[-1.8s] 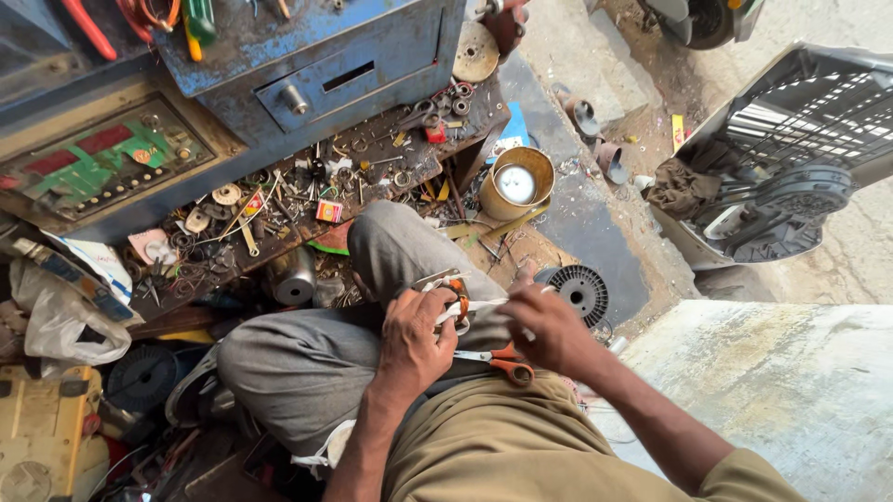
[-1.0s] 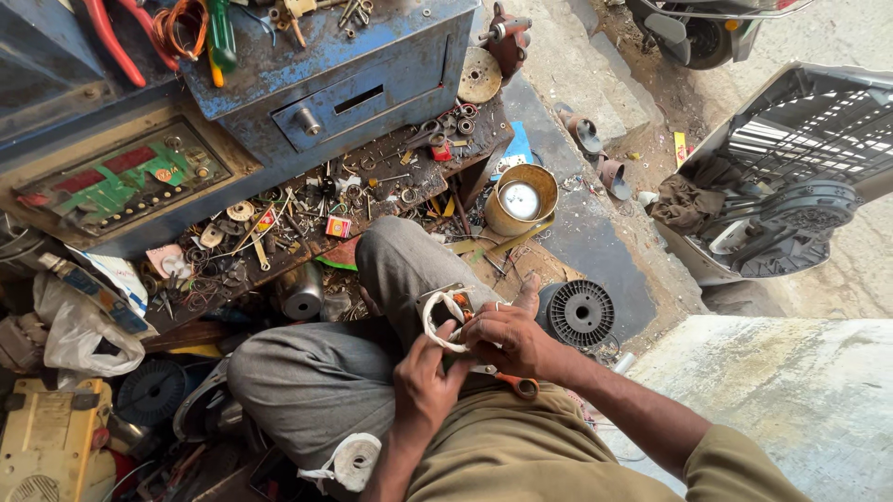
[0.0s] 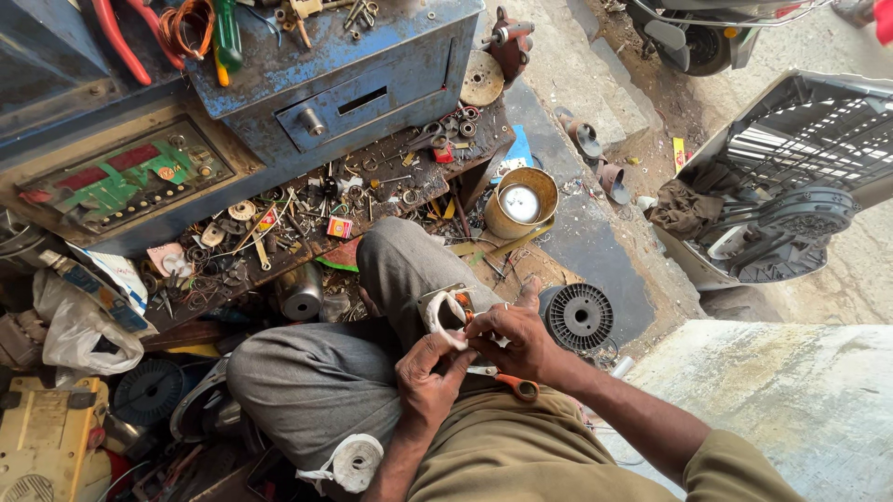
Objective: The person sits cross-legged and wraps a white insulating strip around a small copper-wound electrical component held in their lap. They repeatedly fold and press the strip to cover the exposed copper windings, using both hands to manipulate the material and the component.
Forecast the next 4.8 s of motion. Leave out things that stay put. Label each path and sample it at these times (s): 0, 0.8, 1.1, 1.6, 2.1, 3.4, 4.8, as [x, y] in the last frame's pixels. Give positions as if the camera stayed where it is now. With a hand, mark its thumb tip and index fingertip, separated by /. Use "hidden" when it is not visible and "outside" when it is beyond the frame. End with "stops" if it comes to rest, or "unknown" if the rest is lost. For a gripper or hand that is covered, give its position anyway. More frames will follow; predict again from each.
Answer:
white insulating cloth strip: [441, 328] [436, 332] [435, 332] [435, 334] [445, 332] [443, 351] [437, 350]
left hand: [470, 352]/[460, 340] [464, 351]/[451, 340] [469, 357]/[454, 338] [467, 348]/[459, 340] [470, 357]/[457, 346] [470, 371]/[466, 363] [474, 379]/[464, 371]
right hand: [473, 342]/[474, 332] [473, 346]/[465, 329] [474, 357]/[475, 341] [473, 349]/[469, 341] [477, 362]/[470, 346] [478, 363]/[480, 357] [480, 346]/[475, 341]

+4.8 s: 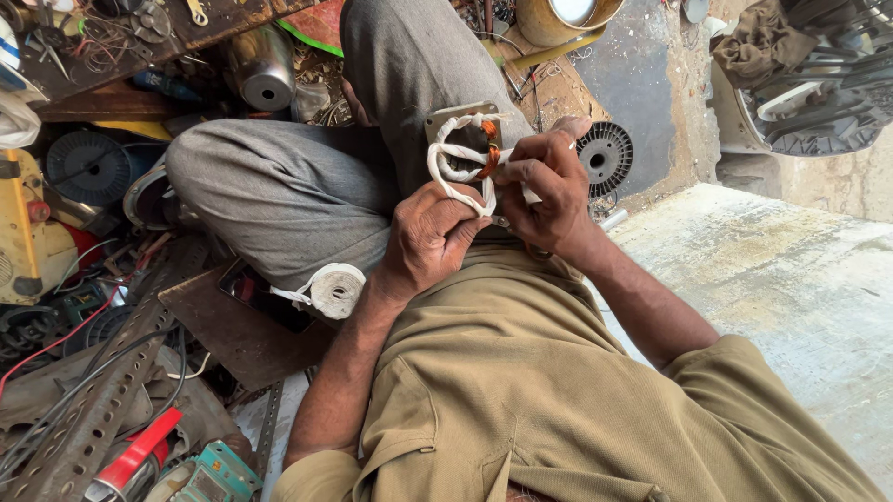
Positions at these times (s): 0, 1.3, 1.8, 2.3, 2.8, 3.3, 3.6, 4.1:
white insulating cloth strip: [449, 177] [464, 160] [444, 168] [450, 162] [452, 153] [500, 153] [510, 144] [511, 154]
left hand: [491, 221]/[481, 210] [484, 204]/[470, 200] [471, 207]/[463, 185] [493, 189]/[473, 183] [483, 177]/[484, 176] [486, 191]/[500, 173] [484, 210]/[493, 190] [488, 200]/[482, 186]
right hand: [503, 181]/[501, 173] [493, 204]/[492, 184] [486, 193]/[495, 185] [490, 194]/[501, 175] [507, 181]/[503, 168] [507, 180]/[512, 156] [518, 194]/[519, 164] [514, 184]/[504, 154]

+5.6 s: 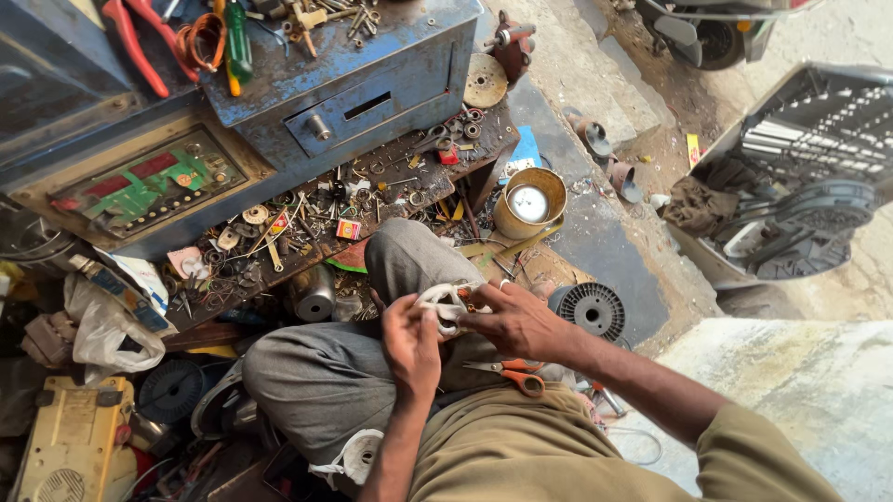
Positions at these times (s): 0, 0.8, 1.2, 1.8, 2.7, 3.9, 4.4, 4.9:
small square motor stator with copper windings: [442, 308] [449, 303] [454, 313] [454, 316] [457, 322] [451, 318] stops
white insulating cloth strip: [442, 307] [457, 309] [499, 341] [496, 343] [522, 399] [508, 387] [393, 402] [439, 337]
left hand: [436, 313]/[426, 305] [469, 337]/[462, 321] [464, 339]/[464, 336] [473, 344]/[464, 329] [532, 433]/[525, 416] [486, 373]/[486, 361] [258, 424]/[323, 424] [421, 345]/[396, 314]
right hand: [486, 337]/[461, 320] [482, 329]/[487, 315] [566, 385]/[557, 377] [503, 359]/[506, 335] [484, 357]/[505, 370] [517, 386]/[523, 404] [486, 362]/[479, 349] [481, 354]/[477, 340]

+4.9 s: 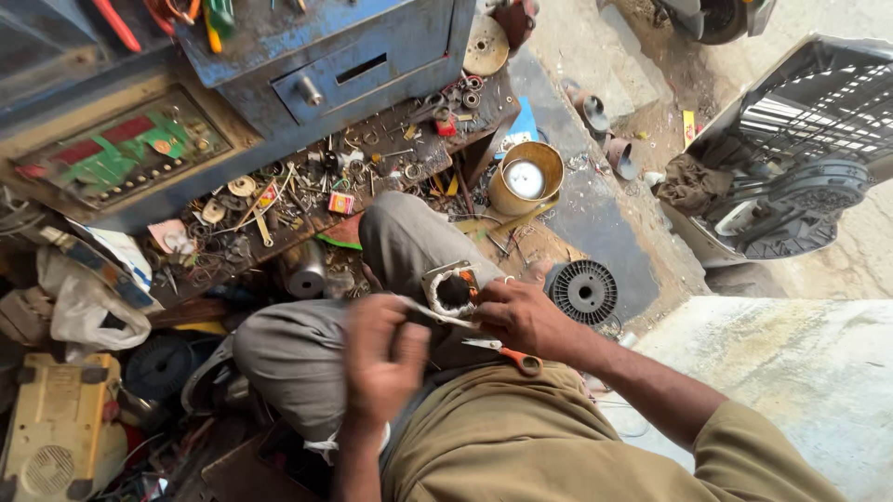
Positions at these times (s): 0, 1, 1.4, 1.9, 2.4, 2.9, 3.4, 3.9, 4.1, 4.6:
white insulating cloth strip: [438, 315] [461, 325] [457, 347] [381, 336] [463, 326] [413, 302] [430, 304] [436, 305] [414, 286] [437, 362]
left hand: [421, 323]/[395, 292] [475, 325]/[472, 318] [466, 353]/[468, 338] [473, 383]/[449, 320] [442, 336]/[451, 328] [380, 313]/[358, 276] [467, 322]/[462, 317] [456, 325]/[456, 323] [403, 317]/[426, 332] [354, 346]/[382, 355]
right hand: [480, 332]/[476, 318] [483, 321]/[481, 310] [478, 333]/[477, 320] [476, 326]/[469, 312] [482, 335]/[465, 320] [474, 314]/[465, 310] [471, 326]/[462, 300] [471, 330]/[469, 311] [475, 336]/[472, 321] [495, 371]/[475, 355]

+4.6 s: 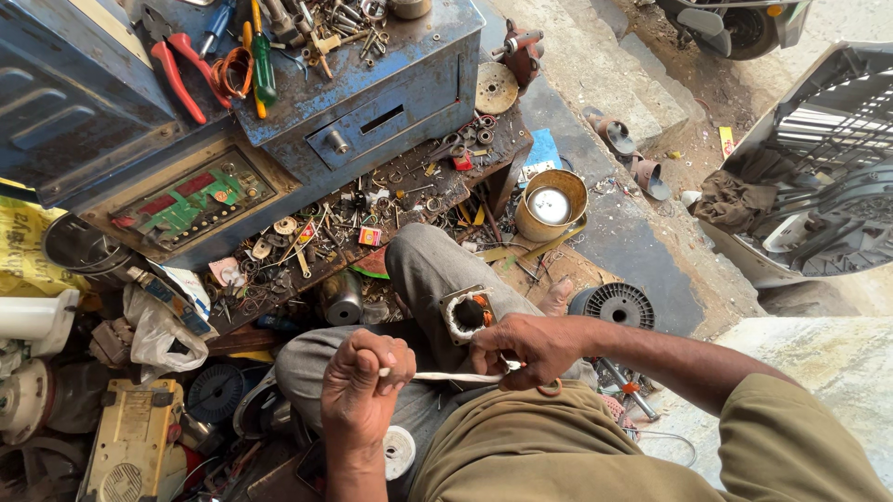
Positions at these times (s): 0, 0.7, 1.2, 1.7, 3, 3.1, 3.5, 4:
white insulating cloth strip: [446, 376] [481, 389] [476, 397] [466, 400] [474, 396] [472, 395] [460, 385] [428, 353]
left hand: [365, 358]/[392, 368] [496, 413]/[467, 351] [482, 409]/[473, 400] [469, 406]/[467, 394] [501, 412]/[469, 337] [496, 406]/[447, 334] [475, 423]/[479, 376] [407, 375]/[433, 378]
right hand: [507, 388]/[487, 373] [491, 394]/[492, 380] [493, 401]/[488, 382] [490, 391]/[480, 381] [492, 396]/[487, 374] [491, 394]/[487, 377] [487, 399]/[483, 382] [483, 400]/[478, 386]

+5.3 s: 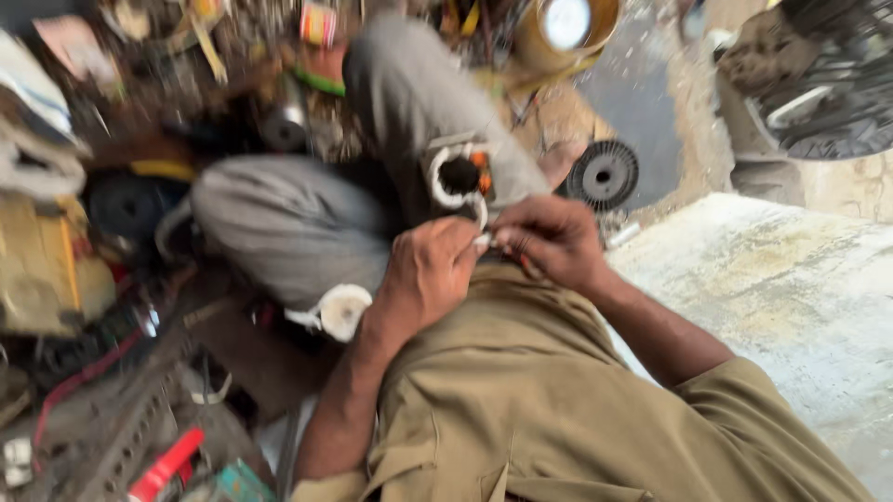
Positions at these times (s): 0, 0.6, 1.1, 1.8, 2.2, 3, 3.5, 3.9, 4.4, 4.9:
white insulating cloth strip: [483, 230] [475, 207] [469, 205] [509, 187] [483, 198] [476, 183] [468, 177] [456, 169] [460, 174] [562, 208]
left hand: [476, 244]/[465, 245] [468, 223]/[474, 208] [450, 180]/[452, 181] [470, 192]/[453, 184] [478, 225]/[467, 232] [465, 191]/[453, 191] [483, 194]/[442, 156] [462, 179]/[434, 163] [481, 203]/[477, 187] [488, 199]/[480, 194]
right hand: [503, 236]/[497, 228] [507, 215]/[507, 204] [499, 201]/[508, 166] [557, 193]/[550, 176] [498, 223]/[491, 212] [499, 194]/[501, 183] [485, 196]/[490, 182] [481, 187]/[487, 175] [496, 201]/[509, 166] [617, 239]/[619, 223]

